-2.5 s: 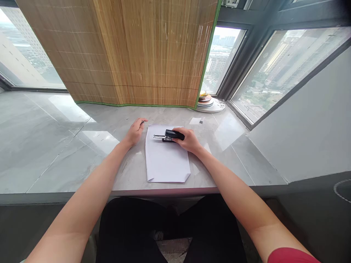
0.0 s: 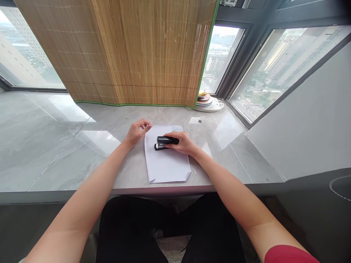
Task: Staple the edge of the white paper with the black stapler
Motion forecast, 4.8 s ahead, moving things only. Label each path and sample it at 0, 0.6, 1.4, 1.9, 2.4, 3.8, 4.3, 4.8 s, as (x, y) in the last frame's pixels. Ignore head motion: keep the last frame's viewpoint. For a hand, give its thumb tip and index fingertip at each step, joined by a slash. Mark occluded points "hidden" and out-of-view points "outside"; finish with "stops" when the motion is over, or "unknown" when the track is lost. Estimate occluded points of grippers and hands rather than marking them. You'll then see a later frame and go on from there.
black stapler: (166, 142) (165, 143) (188, 130) (186, 130) (187, 130) (187, 131) (191, 130) (191, 130)
white paper: (167, 156) (167, 156) (163, 152) (165, 155) (163, 155) (165, 161) (160, 163) (160, 163)
left hand: (153, 126)/(152, 129) (153, 131)/(155, 127) (149, 127)/(151, 127) (171, 142)/(175, 137) (166, 139)/(171, 140) (174, 147)/(178, 141) (166, 147)/(168, 139) (166, 147)/(167, 139)
right hand: (165, 145)/(163, 138) (164, 146)/(161, 139) (189, 132)/(185, 126) (183, 124)/(182, 127) (186, 121)/(192, 131) (179, 131)/(179, 137) (181, 140)/(174, 140) (182, 139)/(177, 141)

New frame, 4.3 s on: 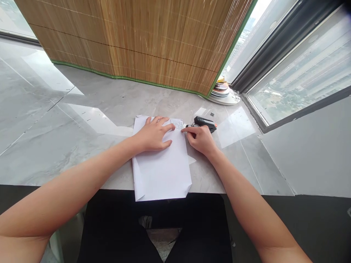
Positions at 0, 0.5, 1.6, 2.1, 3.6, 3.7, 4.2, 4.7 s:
black stapler: (203, 123) (203, 123) (195, 125) (195, 125) (193, 126) (193, 126) (201, 125) (197, 123)
white paper: (162, 159) (162, 159) (169, 159) (170, 161) (172, 160) (172, 160) (174, 162) (168, 160)
left hand: (170, 140)/(173, 131) (171, 140)/(173, 130) (166, 128)/(173, 120) (179, 140)/(184, 133) (181, 146)/(189, 138) (181, 146)/(189, 138) (181, 146)/(187, 139) (179, 144)/(187, 133)
right hand: (189, 134)/(181, 133) (190, 133)/(183, 134) (195, 119)/(190, 123) (192, 120)/(186, 120) (189, 121)/(184, 122) (189, 121)/(184, 122) (185, 125)/(181, 125) (197, 122)/(195, 115)

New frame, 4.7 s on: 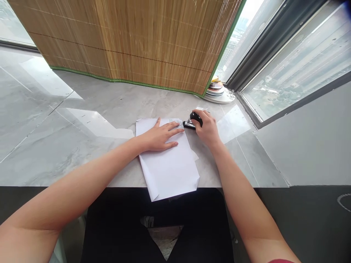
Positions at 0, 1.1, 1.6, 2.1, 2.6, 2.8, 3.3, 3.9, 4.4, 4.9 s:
black stapler: (194, 121) (183, 121) (167, 134) (166, 134) (205, 131) (207, 133) (207, 133) (186, 132) (141, 131) (140, 130)
white paper: (167, 158) (167, 156) (167, 156) (168, 156) (203, 150) (204, 150) (204, 150) (185, 150) (138, 153) (137, 154)
left hand: (177, 143)/(184, 132) (143, 95)/(143, 109) (133, 96)/(131, 107) (132, 97)/(130, 107) (134, 99)/(131, 107) (133, 99)/(131, 107) (134, 99)/(127, 106) (124, 94)/(118, 104) (79, 88)/(80, 99) (85, 89)/(83, 96)
right hand: (194, 121)/(191, 113) (183, 126)/(184, 119) (203, 125)/(205, 136) (170, 141)/(168, 126) (204, 140)/(206, 127) (229, 129)/(226, 134) (234, 127)/(231, 131) (181, 115)/(178, 110) (142, 114)/(135, 105) (219, 121)/(217, 128)

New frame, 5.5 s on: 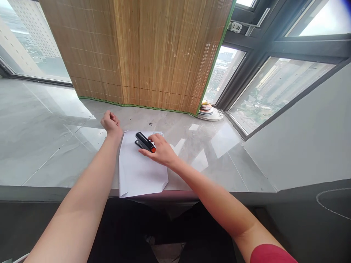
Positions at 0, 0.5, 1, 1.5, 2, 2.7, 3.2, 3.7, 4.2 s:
black stapler: (145, 142) (172, 142) (181, 144) (180, 145) (178, 145) (179, 140) (181, 148) stops
white paper: (143, 164) (173, 161) (180, 158) stops
small strip of staples: hidden hidden hidden hidden hidden (168, 137) (162, 127) (174, 132) (211, 131)
left hand: (111, 110)/(111, 117) (115, 110)/(115, 116) (162, 141)/(165, 138) (162, 141)/(164, 138) (160, 137)/(163, 137) (167, 130)/(171, 135) (164, 127)/(164, 125) (175, 135)/(172, 132) (148, 127)/(152, 122)
right hand: (144, 148)/(150, 143) (174, 147)/(176, 146) (182, 148)/(182, 143) (193, 140)/(188, 140) (185, 144)/(182, 141) (185, 142)/(178, 142) (183, 151)/(182, 147) (173, 135)/(173, 134) (211, 131)/(212, 131)

